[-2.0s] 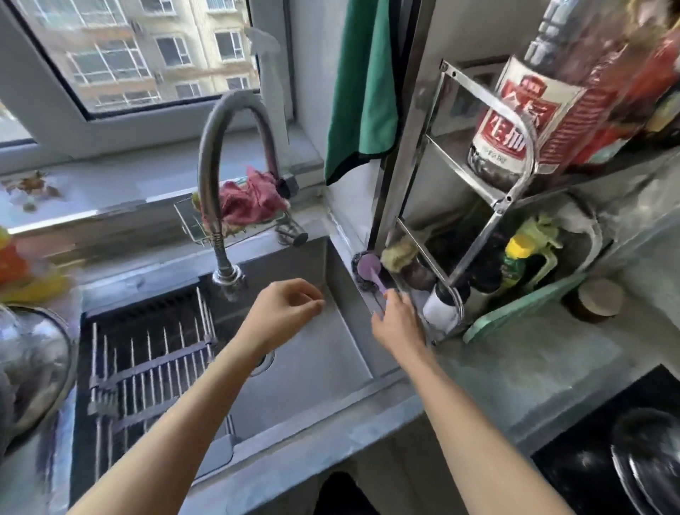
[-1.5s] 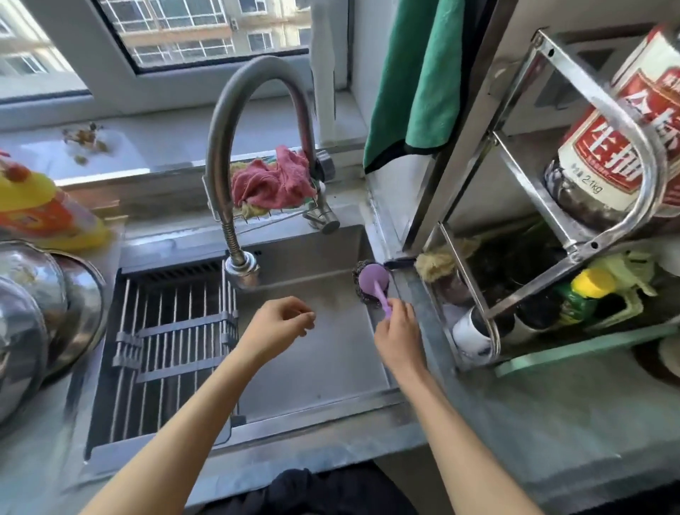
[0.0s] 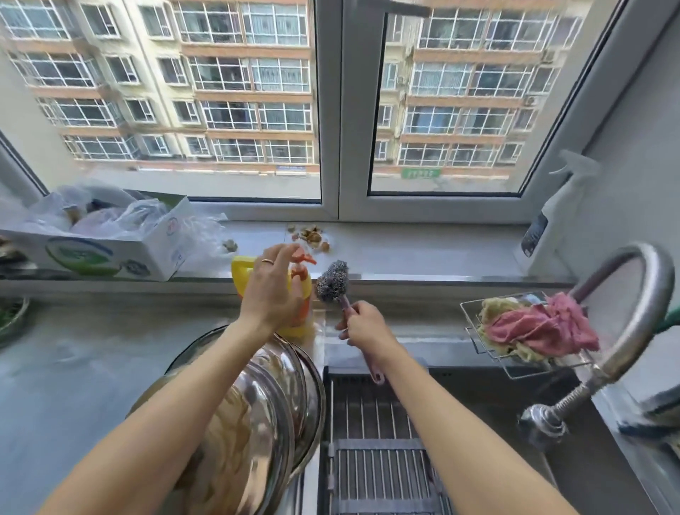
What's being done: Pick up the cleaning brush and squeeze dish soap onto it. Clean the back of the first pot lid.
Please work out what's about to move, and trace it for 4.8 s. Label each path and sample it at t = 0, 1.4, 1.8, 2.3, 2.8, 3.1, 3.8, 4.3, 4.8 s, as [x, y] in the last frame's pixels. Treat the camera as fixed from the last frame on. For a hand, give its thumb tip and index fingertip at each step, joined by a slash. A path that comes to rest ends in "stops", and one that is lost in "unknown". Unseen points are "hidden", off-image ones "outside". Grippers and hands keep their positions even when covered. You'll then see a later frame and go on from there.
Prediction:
purple-handled steel wool brush: [347, 308] [334, 310] [314, 395] [322, 456] [418, 501] outside outside [611, 505] [584, 419]
steel pot lid with black knob: [207, 446] [207, 446] [207, 446] [205, 439] [282, 466] [375, 489] [461, 475] [466, 460] [458, 482]
left hand: [296, 280]/[297, 253] [289, 291]/[293, 252] [204, 410]/[210, 400] [177, 476]/[161, 442] [324, 485]/[314, 426] [440, 507]/[432, 458] outside [469, 476]/[488, 474] [462, 444]/[485, 455]
right hand: [352, 320]/[343, 317] [330, 310]/[321, 314] [310, 393]/[299, 405] [318, 454]/[304, 466] [396, 494]/[396, 506] outside outside outside/[583, 511] [584, 407]/[587, 401]

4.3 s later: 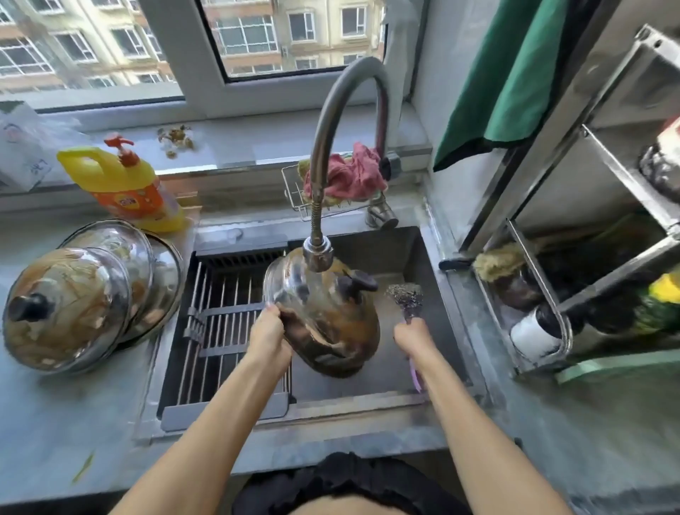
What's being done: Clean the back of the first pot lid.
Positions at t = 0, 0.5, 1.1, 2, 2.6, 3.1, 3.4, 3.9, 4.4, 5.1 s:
purple-handled steel wool brush: [409, 319] [399, 259] [369, 232] [367, 236] [378, 258] [370, 277] [355, 288] [381, 302] [379, 285] [362, 302]
steel pot lid with black knob: [322, 311] [319, 325] [326, 319] [339, 323] [339, 323] [354, 317] [357, 324] [353, 335] [348, 340] [344, 345]
left hand: [277, 305]/[296, 303] [284, 287]/[302, 292] [272, 295]/[290, 300] [285, 298]/[302, 304] [286, 287]/[303, 296] [307, 270]/[322, 293] [313, 274]/[324, 295] [324, 298]/[324, 326] [321, 313]/[333, 315] [322, 316]/[334, 315]
right hand: [398, 330]/[394, 329] [398, 248]/[407, 245] [382, 218]/[378, 218] [382, 223]/[377, 207] [384, 260]/[378, 261] [384, 280]/[382, 286] [369, 294]/[362, 292] [394, 308]/[390, 305] [394, 281]/[389, 282] [383, 301]/[379, 301]

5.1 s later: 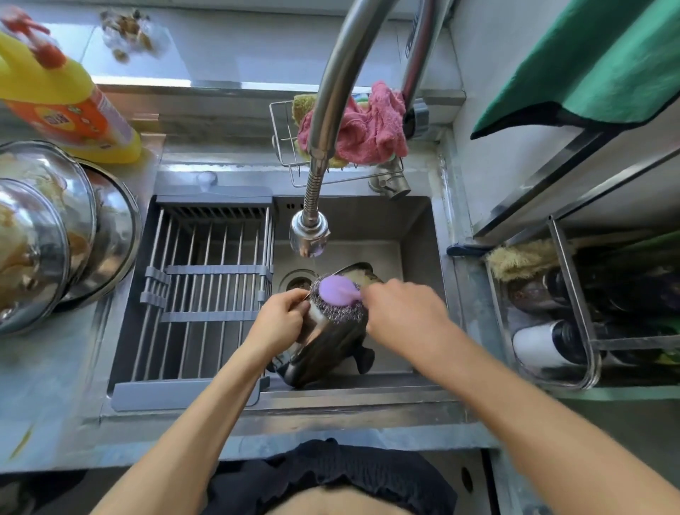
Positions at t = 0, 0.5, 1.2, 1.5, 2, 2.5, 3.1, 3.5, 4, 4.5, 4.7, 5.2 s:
purple-handled steel wool brush: [355, 295] [348, 286] [342, 284] [316, 301] [336, 313] [335, 313] [372, 312] [337, 331] [334, 335] [341, 334] [381, 327] [394, 323]
steel pot lid with black knob: [326, 330] [326, 325] [313, 293] [321, 281] [319, 283] [311, 279] [307, 286] [307, 289] [302, 291] [300, 285] [293, 287] [309, 285]
left hand: [304, 301]/[318, 302] [284, 314]/[300, 317] [257, 276]/[279, 286] [257, 272]/[280, 278] [256, 276]/[278, 282] [244, 271]/[267, 271] [235, 272]/[251, 277] [236, 275]/[249, 282] [221, 278]/[239, 279] [230, 281]/[246, 280] [225, 286]/[240, 288] [239, 280]/[262, 284]
right hand: [380, 299]/[374, 295] [373, 297]/[364, 291] [352, 304]/[346, 295] [346, 313]/[337, 295] [360, 329]/[352, 316] [355, 332]/[347, 323] [389, 324]/[379, 313] [365, 345]/[356, 335] [363, 349]/[354, 342] [364, 352]/[351, 334] [401, 339]/[391, 320] [414, 339]/[403, 317]

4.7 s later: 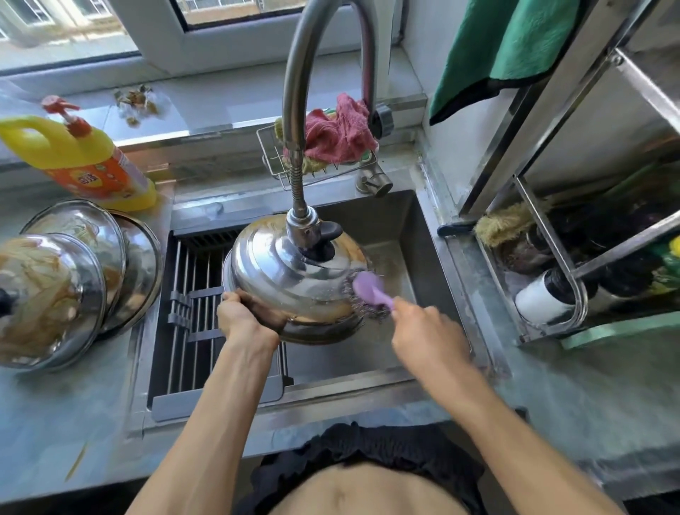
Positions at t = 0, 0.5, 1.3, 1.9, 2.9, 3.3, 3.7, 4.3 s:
purple-handled steel wool brush: [381, 298] [392, 293] [363, 272] [373, 250] [354, 254] [354, 244] [354, 249] [360, 252]
steel pot lid with black knob: [297, 278] [312, 274] [332, 284] [330, 301] [335, 309] stops
steel gooseneck faucet: [296, 72] [296, 72] [296, 72] [296, 72] [296, 72] [296, 72] [296, 72] [319, 70]
left hand: [240, 290]/[252, 287] [250, 281]/[272, 283] [274, 271]/[295, 291] [280, 276]/[284, 308] [294, 306]/[311, 297] [293, 295]/[306, 281] [285, 263]/[297, 248] [317, 233]/[313, 214]
right hand: [400, 305]/[390, 293] [412, 302]/[400, 286] [379, 284]/[371, 278] [388, 258]/[383, 258] [373, 258]/[369, 259] [368, 244]/[371, 248] [371, 248]/[369, 253] [374, 252]/[374, 254]

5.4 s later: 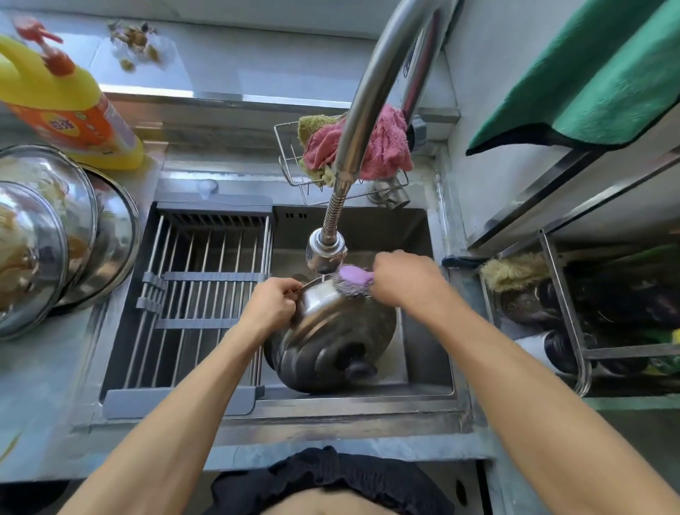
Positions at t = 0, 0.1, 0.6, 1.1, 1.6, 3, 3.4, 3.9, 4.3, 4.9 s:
purple-handled steel wool brush: [367, 277] [371, 279] [362, 284] [389, 294] [377, 292] [398, 300] [381, 296] [388, 296] [396, 297] [378, 286]
left hand: [285, 300]/[304, 297] [284, 302]/[302, 301] [298, 289]/[310, 293] [305, 291]/[310, 293] [299, 293]/[313, 292] [291, 295]/[309, 291] [303, 295]/[307, 297] [296, 295]/[310, 297] [294, 295]/[304, 299] [328, 276]/[325, 296]
right hand: [368, 273]/[381, 269] [379, 279]/[387, 272] [378, 287]/[381, 282] [399, 294]/[405, 291] [391, 299]/[394, 300] [415, 303]/[414, 301] [398, 302]/[396, 296] [402, 299]/[404, 297] [410, 297]/[417, 297] [397, 300]/[393, 295]

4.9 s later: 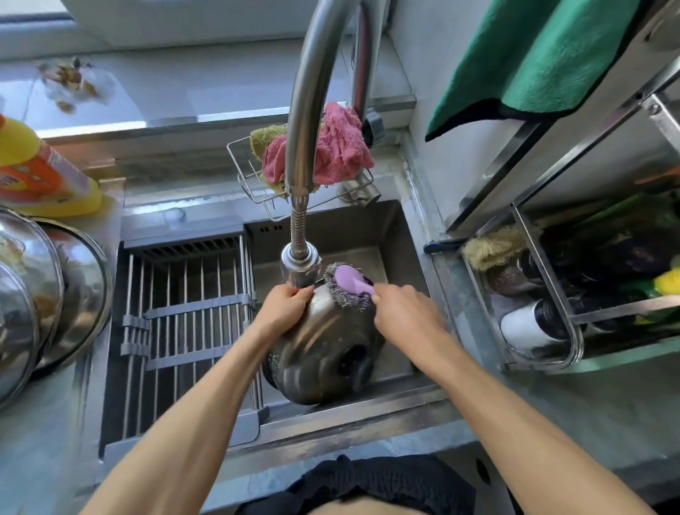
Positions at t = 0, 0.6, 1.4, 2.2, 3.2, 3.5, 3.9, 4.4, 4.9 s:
purple-handled steel wool brush: [363, 287] [367, 272] [316, 290] [369, 274] [357, 311] [342, 331] [357, 328] [333, 337] [332, 305]
steel pot lid with black knob: [323, 342] [338, 317] [305, 334] [302, 332] [272, 295] [270, 296] [269, 304] [282, 311] [288, 332]
left hand: [312, 286]/[313, 306] [299, 264]/[303, 291] [253, 278]/[269, 295] [238, 283]/[260, 297] [191, 286]/[220, 284] [198, 288]/[217, 288] [197, 301]/[217, 299] [221, 300]/[253, 313] [229, 303]/[260, 334]
right hand: [384, 298]/[380, 293] [389, 285]/[378, 278] [342, 300]/[325, 285] [381, 282]/[375, 285] [373, 329]/[364, 329] [362, 347]/[353, 343] [375, 343]/[366, 339] [349, 354]/[338, 349] [348, 320]/[342, 317]

